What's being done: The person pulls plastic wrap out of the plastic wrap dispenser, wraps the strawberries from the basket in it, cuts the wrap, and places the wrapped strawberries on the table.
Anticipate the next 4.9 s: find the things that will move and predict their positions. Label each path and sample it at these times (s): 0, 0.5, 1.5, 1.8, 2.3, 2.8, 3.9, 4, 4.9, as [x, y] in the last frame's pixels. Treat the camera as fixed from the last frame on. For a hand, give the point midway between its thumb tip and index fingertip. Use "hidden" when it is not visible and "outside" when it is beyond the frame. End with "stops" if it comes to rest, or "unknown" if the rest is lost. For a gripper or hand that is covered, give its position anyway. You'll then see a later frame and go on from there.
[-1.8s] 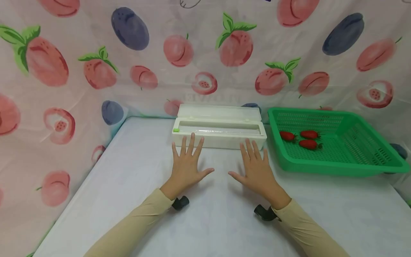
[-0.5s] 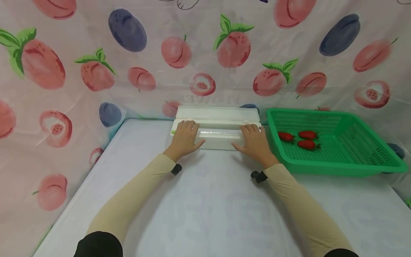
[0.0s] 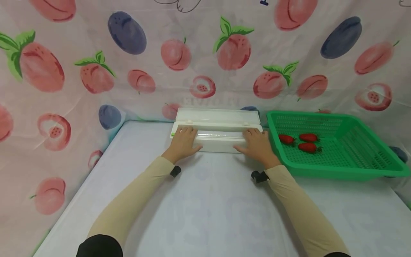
clear plastic wrap: [218, 134] [219, 134] [219, 134] [219, 134] [219, 133] [219, 133] [219, 131] [219, 131] [219, 125]
left hand: [200, 139] [202, 139] [198, 133] [190, 132] [185, 129] [182, 127] [180, 120] [179, 119] [174, 107]
right hand: [240, 141] [239, 140] [250, 134] [252, 133] [253, 131] [254, 130] [259, 122] [260, 121] [265, 108]

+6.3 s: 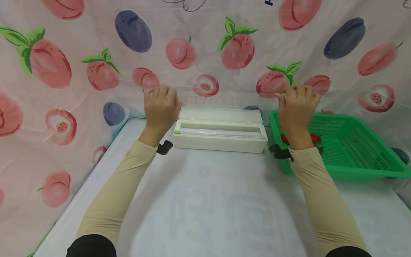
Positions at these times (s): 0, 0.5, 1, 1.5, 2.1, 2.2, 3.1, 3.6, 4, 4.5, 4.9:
red strawberry: [284, 138] [284, 138] [284, 138] [284, 138] [284, 138] [284, 138] [284, 138] [284, 138] [288, 137] [289, 135] [297, 123]
clear plastic wrap: [225, 117] [225, 120] [224, 156] [219, 172] stops
left hand: [174, 93] [169, 100] [175, 174] [177, 195] [188, 188] [188, 188] [181, 135] stops
right hand: [283, 90] [286, 97] [279, 173] [262, 199] [252, 193] [252, 193] [283, 125] [289, 133] [288, 139] [290, 137] [298, 126]

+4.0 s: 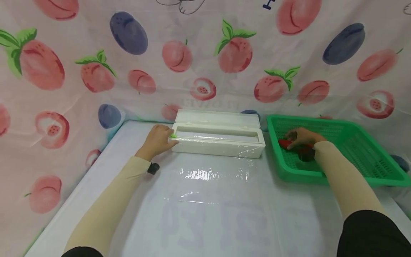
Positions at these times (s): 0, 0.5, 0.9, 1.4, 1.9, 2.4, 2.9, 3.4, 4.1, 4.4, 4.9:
red strawberry: [285, 143] [286, 141] [294, 129] [299, 117] [268, 140] [228, 170] [215, 185] [214, 184] [214, 180] stops
left hand: [177, 138] [177, 138] [177, 138] [177, 137] [177, 137] [177, 136] [178, 136] [177, 136] [199, 183] [194, 193] [191, 188]
right hand: [286, 143] [288, 142] [296, 131] [302, 119] [272, 140] [233, 170] [219, 186] [218, 185] [238, 191] [244, 203] [245, 200]

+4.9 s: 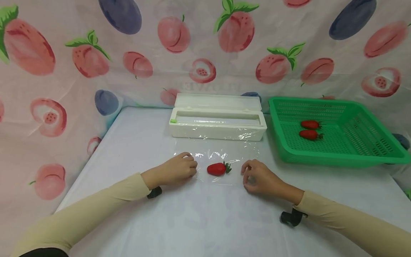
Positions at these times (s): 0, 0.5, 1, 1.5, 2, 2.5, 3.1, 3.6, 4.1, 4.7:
red strawberry: [217, 169] [217, 169] [217, 169] [217, 169] [219, 161] [221, 163] [222, 161] [219, 159] [220, 155] [218, 158]
clear plastic wrap: [218, 160] [218, 154] [218, 151] [218, 149] [221, 149] [221, 146] [220, 142] stops
left hand: [193, 174] [193, 162] [196, 156] [197, 155] [218, 158] [220, 161] [217, 155] stops
right hand: [247, 184] [248, 170] [243, 164] [241, 164] [243, 157] [223, 163] [225, 159] [224, 156] stops

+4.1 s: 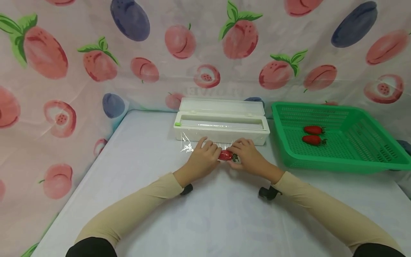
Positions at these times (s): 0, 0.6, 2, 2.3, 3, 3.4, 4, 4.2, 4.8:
red strawberry: [225, 156] [223, 158] [223, 149] [226, 146] [225, 143] [223, 142] [226, 144] [226, 144] [224, 142]
clear plastic wrap: [222, 144] [222, 144] [221, 139] [222, 137] stops
left hand: [220, 155] [221, 157] [221, 149] [221, 145] [221, 141] [214, 139] [222, 143] [222, 143] [217, 142]
right hand: [228, 157] [227, 159] [229, 147] [231, 147] [229, 141] [230, 141] [234, 144] [234, 144] [229, 142]

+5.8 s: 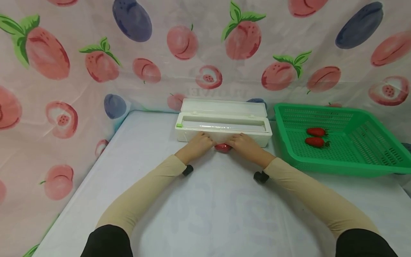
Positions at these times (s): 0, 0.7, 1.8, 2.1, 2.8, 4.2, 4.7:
clear plastic wrap: [223, 140] [225, 139] [217, 141] [231, 138] stops
green slide cutter: [179, 126] [179, 126] [179, 126] [179, 126] [179, 126] hidden [195, 127]
left hand: [213, 145] [223, 145] [206, 143] [188, 129] [185, 128] stops
right hand: [228, 143] [229, 145] [227, 146] [218, 140] [183, 131] [187, 127] [193, 127]

